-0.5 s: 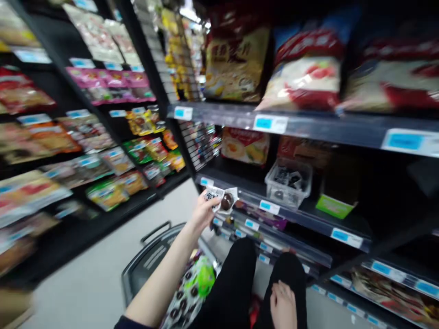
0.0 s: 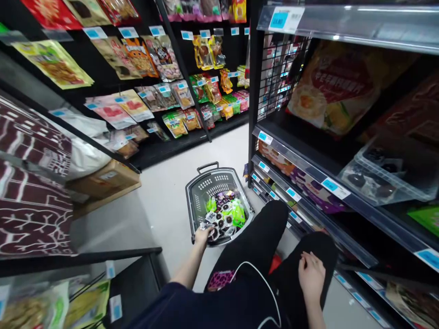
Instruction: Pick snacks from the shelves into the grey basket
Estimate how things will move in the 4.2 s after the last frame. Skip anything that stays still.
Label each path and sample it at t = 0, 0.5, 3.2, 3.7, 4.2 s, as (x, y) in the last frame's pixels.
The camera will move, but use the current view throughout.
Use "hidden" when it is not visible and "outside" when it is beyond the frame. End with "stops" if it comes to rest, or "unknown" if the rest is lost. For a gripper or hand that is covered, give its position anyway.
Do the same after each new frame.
clear-wrapped dark round snack pack: hidden hidden (430, 131) (278, 191) (217, 215)

